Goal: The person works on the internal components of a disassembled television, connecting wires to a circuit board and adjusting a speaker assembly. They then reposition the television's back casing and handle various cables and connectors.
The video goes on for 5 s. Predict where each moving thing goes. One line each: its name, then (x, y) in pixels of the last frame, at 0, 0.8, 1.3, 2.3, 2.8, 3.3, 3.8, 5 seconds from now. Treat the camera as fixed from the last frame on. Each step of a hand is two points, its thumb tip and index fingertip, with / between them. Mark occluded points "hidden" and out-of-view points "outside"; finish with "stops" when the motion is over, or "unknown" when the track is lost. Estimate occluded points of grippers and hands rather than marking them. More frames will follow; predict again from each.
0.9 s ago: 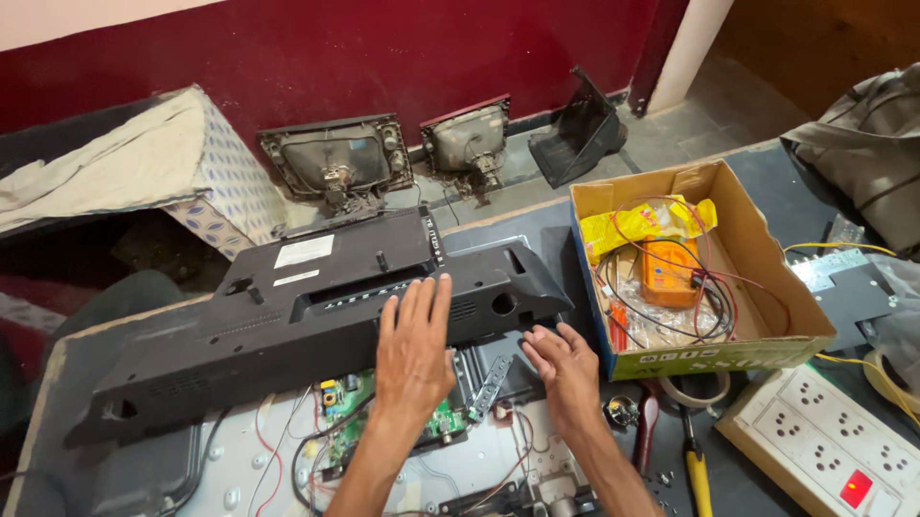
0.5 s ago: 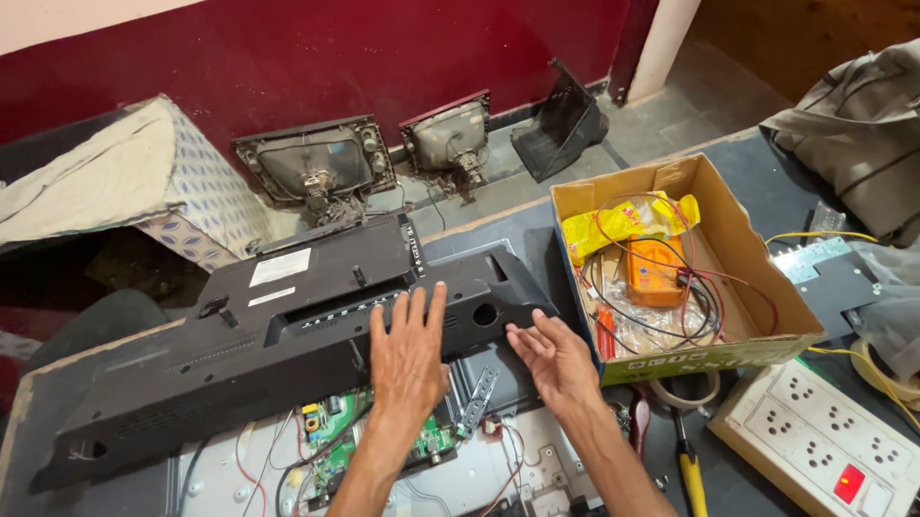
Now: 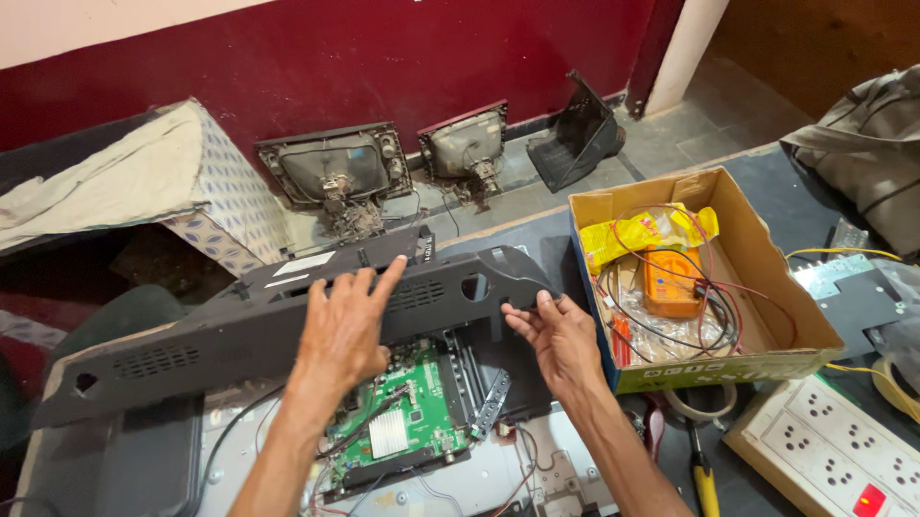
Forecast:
black plastic TV back casing: (295, 330) (241, 247) (175, 340) (240, 297) (231, 341) (235, 356) (218, 357) (200, 363)
narrow black strip with tan backing: (492, 404) (492, 404) (492, 404) (492, 404) (492, 404) (488, 406) (521, 380) (521, 271)
left hand: (379, 352)/(398, 254) (240, 286)/(260, 155) (52, 394)/(178, 168) (230, 223)/(322, 177) (226, 228)/(304, 174) (238, 233)/(320, 180) (229, 244)/(311, 184) (217, 261)/(308, 185)
right hand: (544, 292)/(538, 303) (518, 291)/(580, 211) (485, 282)/(483, 257) (431, 351)/(435, 320) (544, 371)/(545, 353) (489, 444)/(478, 389) (553, 381)/(553, 364) (539, 315)/(548, 312)

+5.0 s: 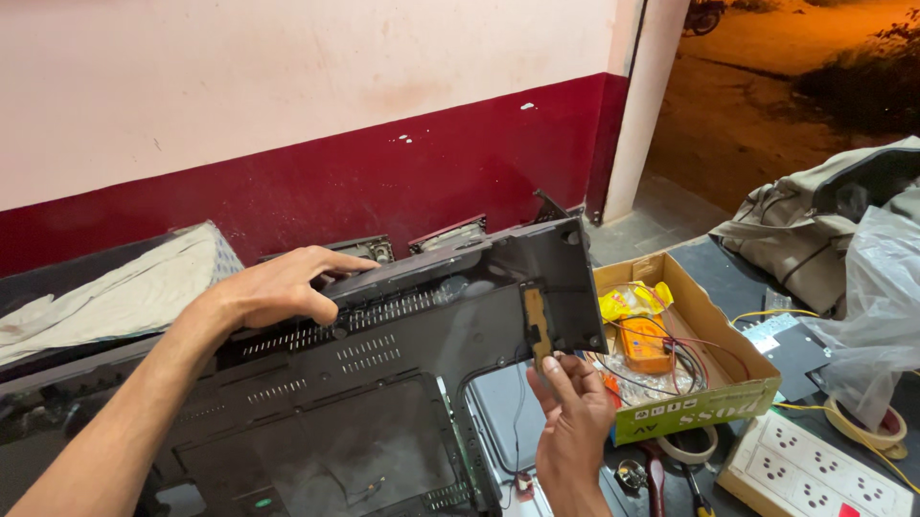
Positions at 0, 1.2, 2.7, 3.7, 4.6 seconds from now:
black plastic TV back casing: (295, 409) (303, 416) (304, 426) (306, 431) (343, 401)
narrow black strip with tan backing: (538, 329) (551, 360) (539, 415) hidden outside
left hand: (321, 322)/(376, 269) (332, 328)/(381, 266) (334, 342)/(380, 270) (338, 346)/(383, 271) (334, 316)/(383, 260)
right hand: (555, 365)/(561, 363) (544, 403)/(543, 380) (555, 383)/(560, 369) (576, 467)/(565, 467) outside

